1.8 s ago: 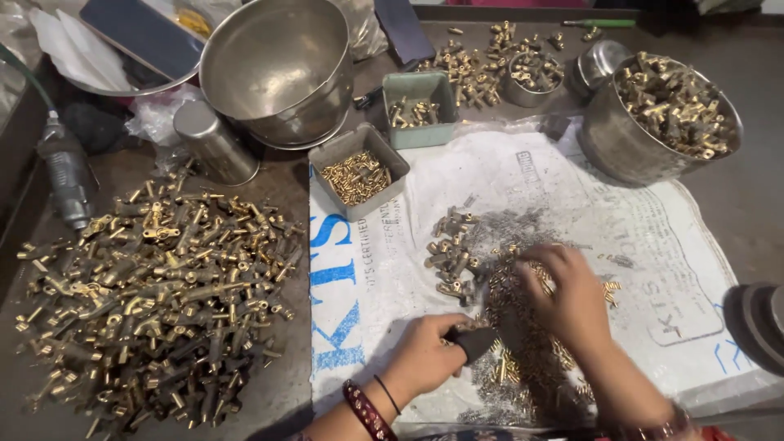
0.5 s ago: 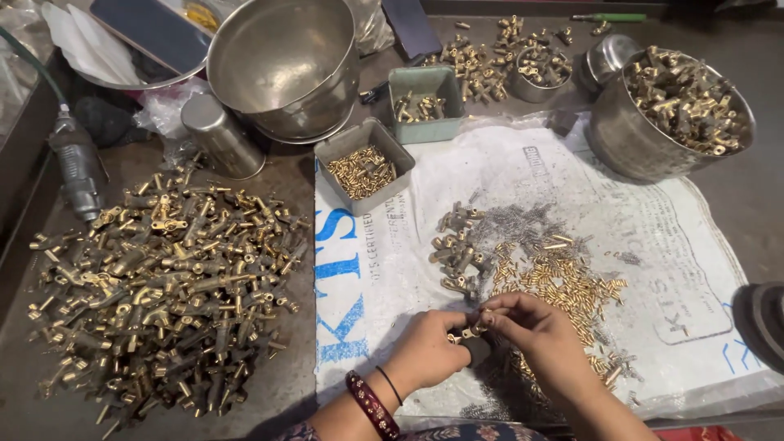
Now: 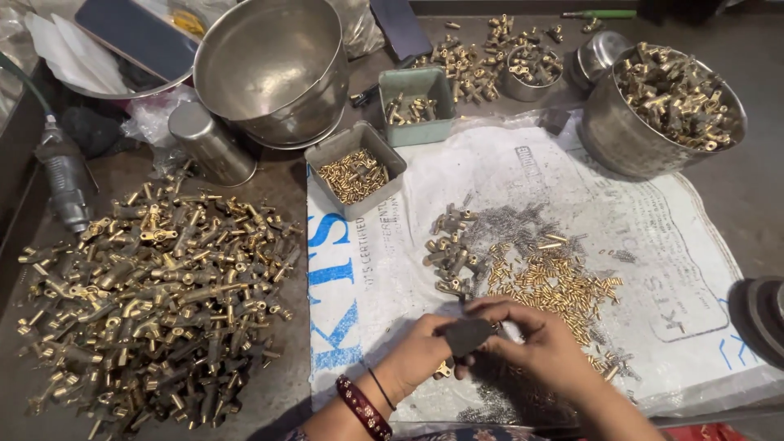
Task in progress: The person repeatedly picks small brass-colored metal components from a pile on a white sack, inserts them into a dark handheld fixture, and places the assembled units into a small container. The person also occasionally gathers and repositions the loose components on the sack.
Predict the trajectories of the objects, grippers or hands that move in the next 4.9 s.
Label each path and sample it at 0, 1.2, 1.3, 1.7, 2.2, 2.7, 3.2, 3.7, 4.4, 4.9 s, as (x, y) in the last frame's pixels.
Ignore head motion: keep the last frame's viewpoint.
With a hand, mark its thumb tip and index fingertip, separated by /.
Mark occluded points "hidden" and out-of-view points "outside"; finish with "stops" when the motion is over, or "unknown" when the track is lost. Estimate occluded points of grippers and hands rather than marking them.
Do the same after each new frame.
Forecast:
bunch of brass fittings: (451, 361) (433, 350) (434, 352) (448, 356) (449, 317) (451, 320) (448, 330) (449, 323) (466, 343) (466, 348)
left hand: (473, 332)/(485, 342) (440, 311)/(457, 322) (443, 312)/(459, 321) (463, 323)/(473, 329) (470, 329)/(464, 299) (474, 334)/(471, 319) (465, 344)/(471, 318) (470, 333)/(476, 313) (481, 360)/(479, 339) (482, 362)/(486, 348)
right hand: (487, 337)/(482, 325) (465, 336)/(464, 320) (463, 338)/(465, 325) (480, 293)/(481, 290) (502, 280)/(501, 272) (517, 271)/(528, 259) (485, 328)/(485, 318) (517, 390)/(501, 365) (502, 330)/(495, 314) (494, 344)/(485, 333)

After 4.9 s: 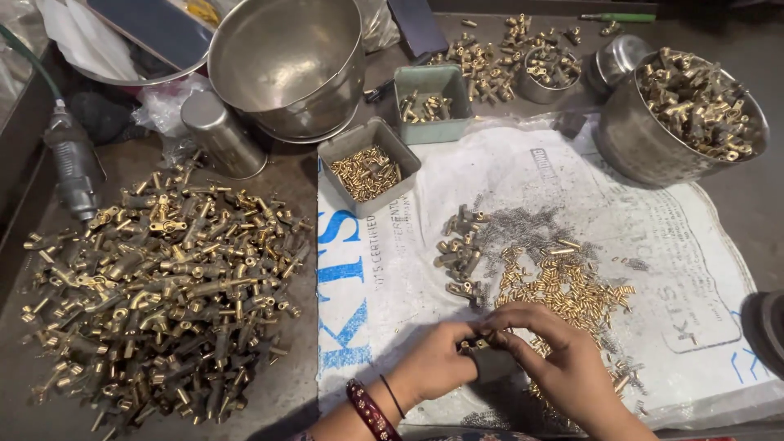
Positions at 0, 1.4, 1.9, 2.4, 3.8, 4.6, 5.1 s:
bunch of brass fittings: (475, 345) (452, 357) stops
left hand: (491, 360)/(495, 346) (472, 311)/(486, 337) (466, 315)/(484, 331) (464, 313)/(483, 330) (465, 316)/(483, 337) (468, 315)/(484, 337) (467, 321)/(484, 329)
right hand: (505, 341)/(496, 330) (512, 334)/(509, 313) (490, 348)/(492, 335) (483, 349)/(486, 336) (485, 351)/(489, 336) stops

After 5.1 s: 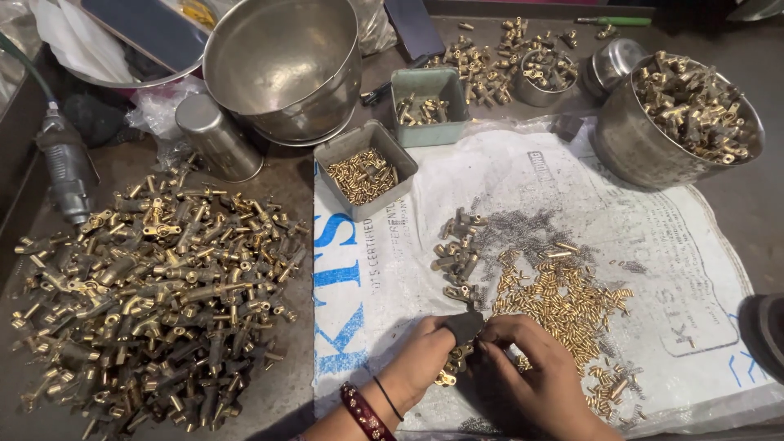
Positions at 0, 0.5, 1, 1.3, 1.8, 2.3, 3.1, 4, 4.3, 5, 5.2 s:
bunch of brass fittings: (453, 364) (453, 362) (453, 362) (454, 364) (455, 365) (455, 366) (453, 364) (454, 364) (454, 366) (268, 293) (162, 286)
left hand: (466, 323)/(483, 331) (468, 317)/(481, 334) (468, 320)/(482, 335) (470, 323)/(481, 337) (470, 322)/(483, 335) (469, 324)/(480, 339) (466, 318)/(482, 331) (463, 325)/(475, 333) (468, 333)/(477, 343) (253, 289)/(267, 268) (188, 286)/(170, 258)
right hand: (489, 351)/(492, 338) (487, 353)/(489, 333) (486, 353)/(490, 334) (487, 354)/(490, 333) (485, 354)/(488, 337) (487, 354)/(489, 340) (488, 352)/(492, 334) (487, 352)/(492, 331) (489, 357)/(498, 338) (592, 348)/(597, 330) (599, 339)/(605, 323)

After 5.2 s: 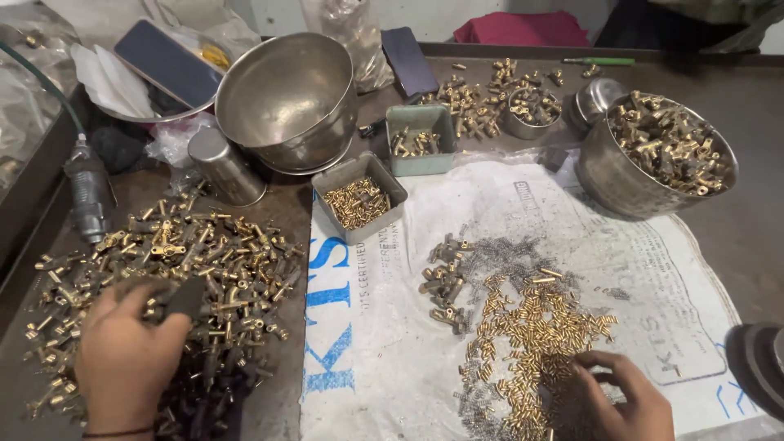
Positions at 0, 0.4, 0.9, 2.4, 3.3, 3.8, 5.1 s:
bunch of brass fittings: (442, 281) (442, 281) (441, 287) (455, 438) (462, 361) (445, 369) (475, 393)
left hand: (181, 309)/(166, 283) (270, 320)/(251, 272) (430, 305)/(438, 276) outside (485, 377)/(480, 358) (473, 376)/(477, 371) (481, 418)/(487, 390)
right hand: (579, 370)/(585, 354) (519, 292)/(526, 273) (581, 367)/(583, 354) outside (582, 383)/(592, 359) (613, 374)/(613, 358) (549, 376)/(555, 353)

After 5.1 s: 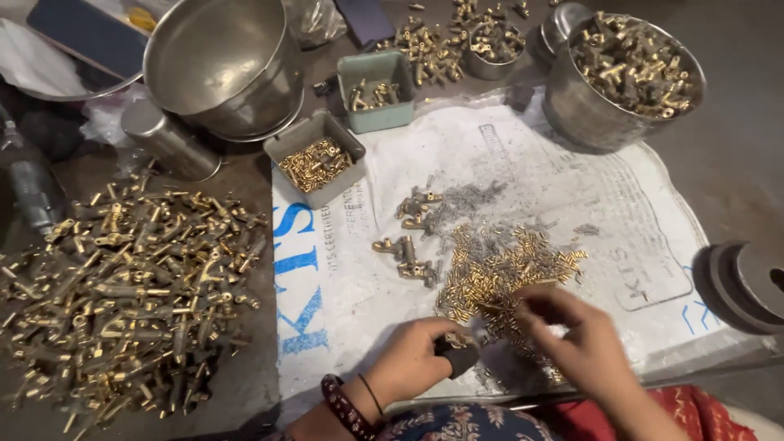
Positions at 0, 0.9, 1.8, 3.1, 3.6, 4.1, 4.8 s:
bunch of brass fittings: (454, 341) (432, 313) (445, 343) (430, 345) (407, 277) (413, 281) (425, 298)
left hand: (457, 362)/(464, 336) (446, 327)/(452, 307) (461, 337)/(462, 349) (436, 308)/(450, 330) (393, 272)/(408, 300) (406, 300)/(419, 279) (432, 309)/(429, 270)
right hand: (523, 316)/(528, 293) (489, 316)/(486, 302) (469, 351)/(467, 332) (451, 337)/(452, 326) (434, 278)/(436, 265) (435, 292)/(420, 272) (423, 311)/(413, 285)

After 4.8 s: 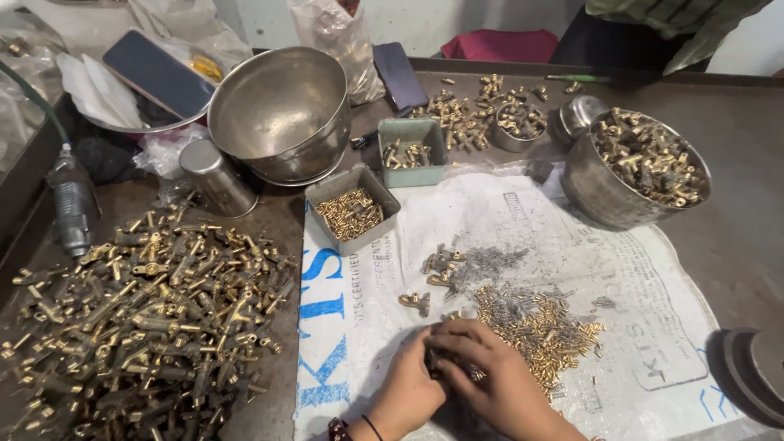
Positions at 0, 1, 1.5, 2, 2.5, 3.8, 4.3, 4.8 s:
bunch of brass fittings: (441, 356) (441, 361) (455, 369) (456, 375) (450, 383) (453, 372) stops
left hand: (447, 369)/(446, 328) (449, 374)/(457, 362) (458, 386)/(471, 380) (459, 392)/(462, 377) (457, 397)/(459, 384) (470, 383)/(464, 374) (464, 393)/(476, 377) (468, 391)/(473, 379)
right hand: (443, 371)/(434, 343) (492, 377)/(490, 352) (487, 380)/(485, 367) (497, 368)/(494, 359) (476, 391)/(476, 381) unknown

